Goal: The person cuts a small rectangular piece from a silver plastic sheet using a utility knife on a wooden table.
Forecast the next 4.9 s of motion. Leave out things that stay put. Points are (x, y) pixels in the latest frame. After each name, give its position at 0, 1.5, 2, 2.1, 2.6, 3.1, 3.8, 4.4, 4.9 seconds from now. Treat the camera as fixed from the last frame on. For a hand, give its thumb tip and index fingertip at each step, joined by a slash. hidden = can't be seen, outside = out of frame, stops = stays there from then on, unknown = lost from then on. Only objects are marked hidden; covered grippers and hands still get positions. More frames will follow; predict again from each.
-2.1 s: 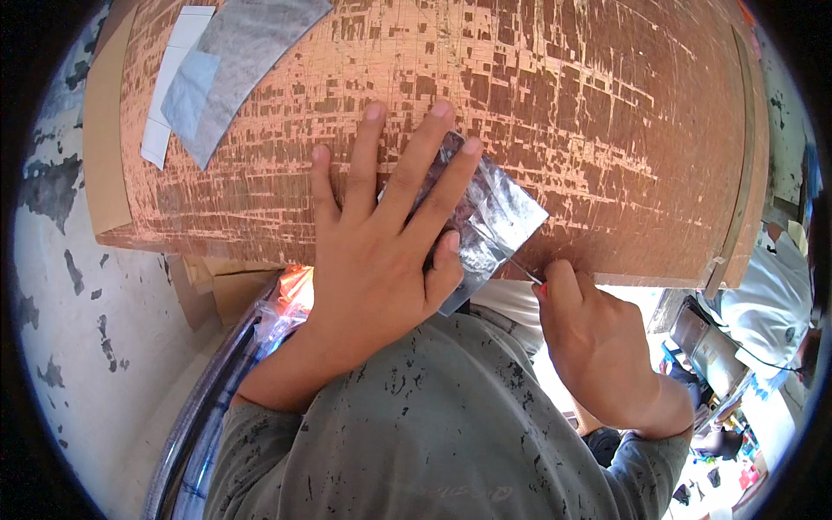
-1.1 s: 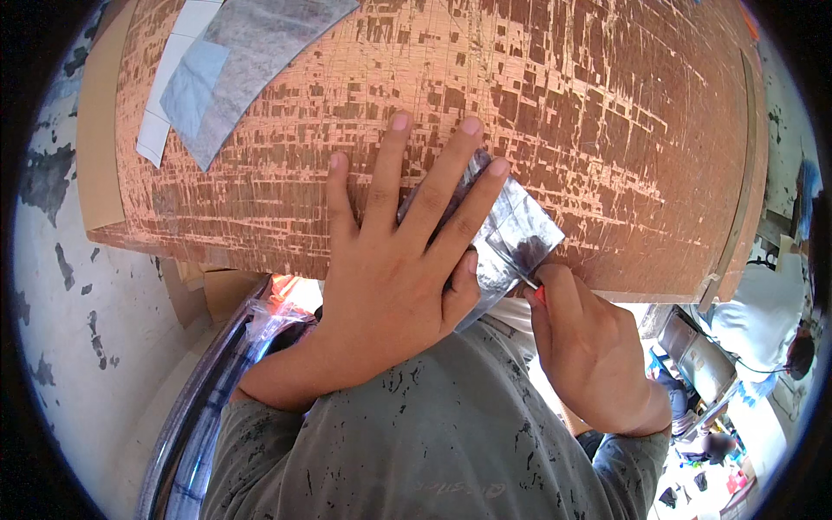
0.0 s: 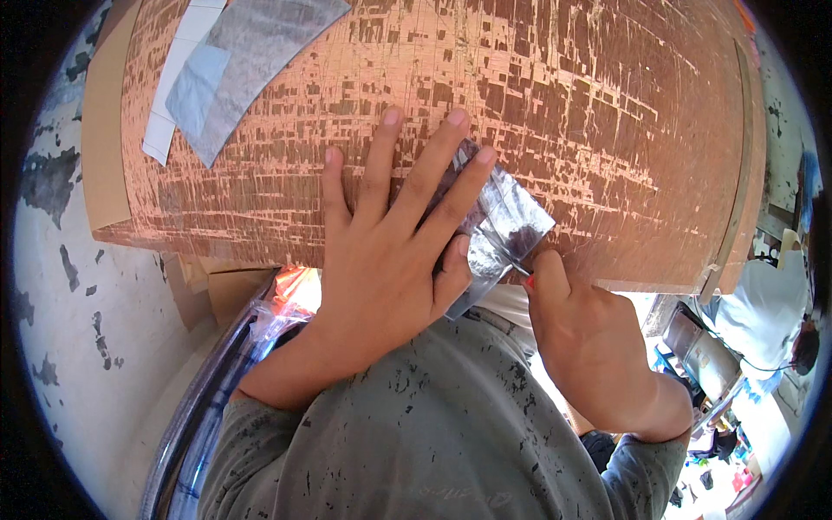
T-shaped silver plastic sheet: hidden (486, 224) (484, 226) (484, 226) (482, 225) (435, 197) (446, 198) stops
red utility knife: (528, 279) (536, 280) (535, 283) (536, 284) (623, 297) (591, 304) (535, 277) (534, 277) (524, 278)
right hand: (539, 298)/(551, 292) (529, 294)/(545, 286) (545, 296)/(559, 296) (545, 300)/(562, 301) (608, 308)/(619, 308) (575, 313)/(587, 307) (530, 290)/(548, 277) (529, 285)/(540, 268) (528, 287)/(542, 278)

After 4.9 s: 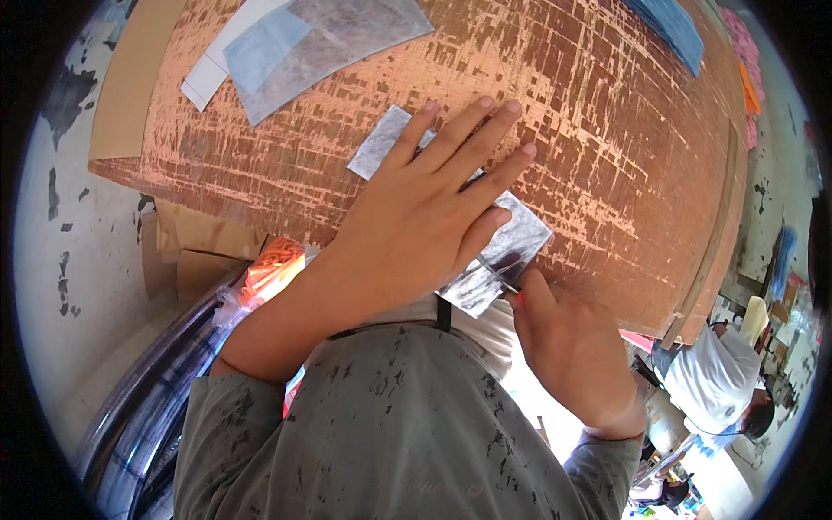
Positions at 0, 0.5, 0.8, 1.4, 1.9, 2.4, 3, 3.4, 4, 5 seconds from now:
red utility knife: (515, 296) (525, 306) (529, 308) (538, 312) (519, 296) (510, 296) (533, 302) (531, 294) (543, 284) (547, 282)
right hand: (517, 305)/(531, 298) (529, 312)/(542, 309) (536, 316)/(547, 315) (533, 319)/(547, 313) (520, 309)/(532, 301) (518, 306)/(533, 304) (544, 313)/(557, 310) (530, 306)/(544, 293) (539, 298)/(550, 288) (539, 298)/(550, 287)

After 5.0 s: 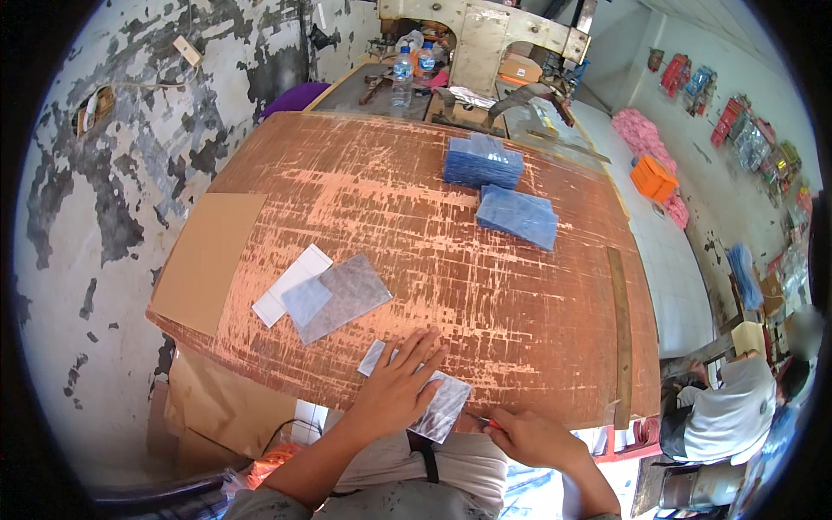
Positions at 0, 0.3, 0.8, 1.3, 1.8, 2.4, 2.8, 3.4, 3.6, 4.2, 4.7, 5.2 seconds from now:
red utility knife: (491, 422) (500, 424) (511, 425) (509, 426) stops

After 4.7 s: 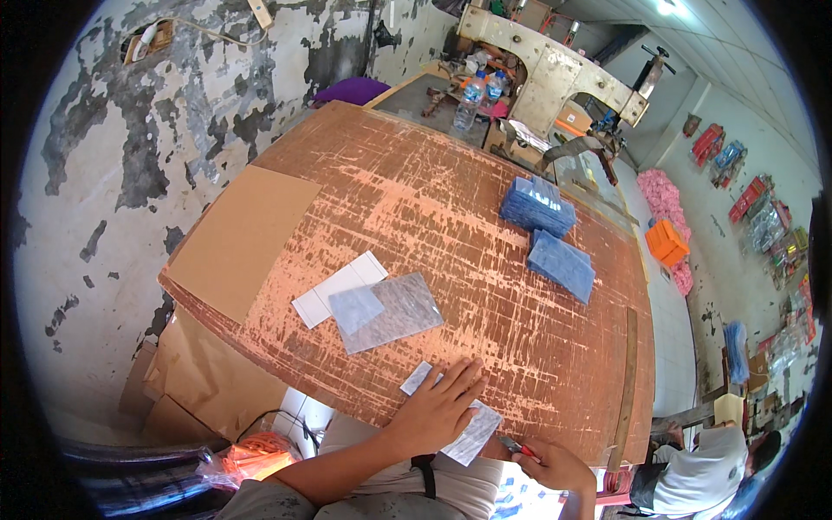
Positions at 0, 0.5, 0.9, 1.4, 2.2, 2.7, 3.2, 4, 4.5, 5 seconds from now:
red utility knife: (523, 450) (520, 449) (514, 460) (484, 467) (483, 465) (484, 467) (472, 468) (502, 478) (484, 466) (487, 468)
right hand: (514, 459)/(519, 458) (514, 459)/(516, 454) (512, 466)/(509, 449) (492, 465)/(500, 458) (488, 461)/(497, 455) (488, 461)/(497, 456) (493, 464)/(496, 460) (513, 472)/(517, 468) (488, 461)/(496, 455) (488, 462)/(497, 456)

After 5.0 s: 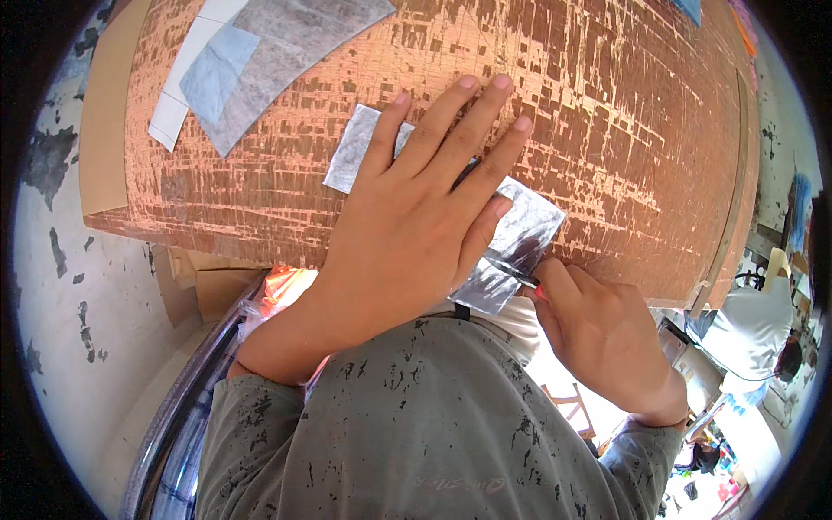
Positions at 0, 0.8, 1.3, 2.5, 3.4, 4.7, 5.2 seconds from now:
T-shaped silver plastic sheet: (460, 209) (461, 210) (440, 215) (450, 217) (693, 198) hidden hidden
red utility knife: (536, 287) (617, 279) (631, 215) stops
left hand: (495, 200)/(523, 125) (495, 200)/(518, 125) (472, 182)/(478, 111) (348, 230)/(343, 138) (254, 134)/outside unknown
right hand: (535, 301)/(551, 291) (613, 289)/(619, 268) (541, 292)/(553, 247) (573, 281)/(614, 225) (757, 263)/(806, 228) unknown

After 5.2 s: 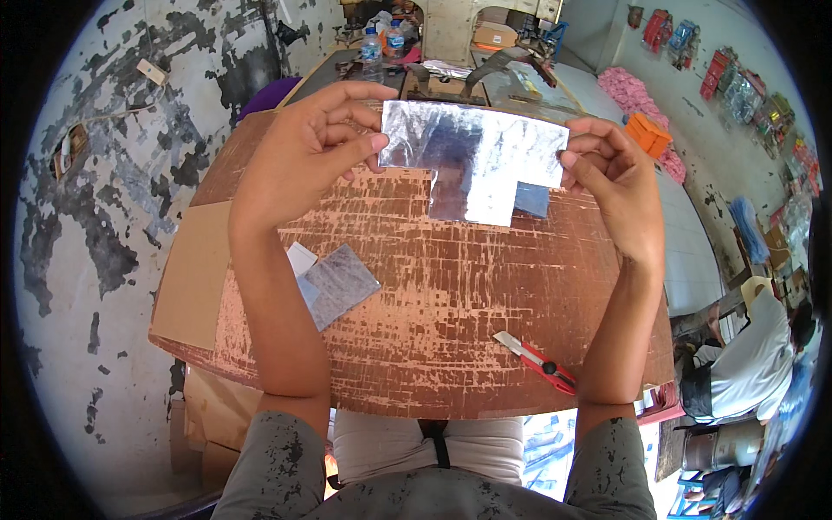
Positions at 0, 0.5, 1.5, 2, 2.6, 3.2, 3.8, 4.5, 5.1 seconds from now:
T-shaped silver plastic sheet: (474, 153) (473, 150) (473, 145) (480, 127) (474, 128) (472, 131) (487, 135) (489, 134) (492, 149)
left hand: (381, 144)/(390, 97) (381, 151)/(388, 99) (378, 154)/(390, 95) (383, 140)/(387, 81) (378, 136)/(382, 76) (373, 138)/(382, 76) (385, 148)/(395, 82) (393, 142)/(400, 80) (416, 129)/(416, 112)
right hand: (563, 158)/(567, 128) (566, 156)/(569, 128) (571, 147)/(569, 120) (568, 148)/(574, 102) (580, 143)/(573, 105) (575, 145)/(568, 107) (576, 147)/(578, 110) (577, 151)/(580, 111) (554, 168)/(549, 143)

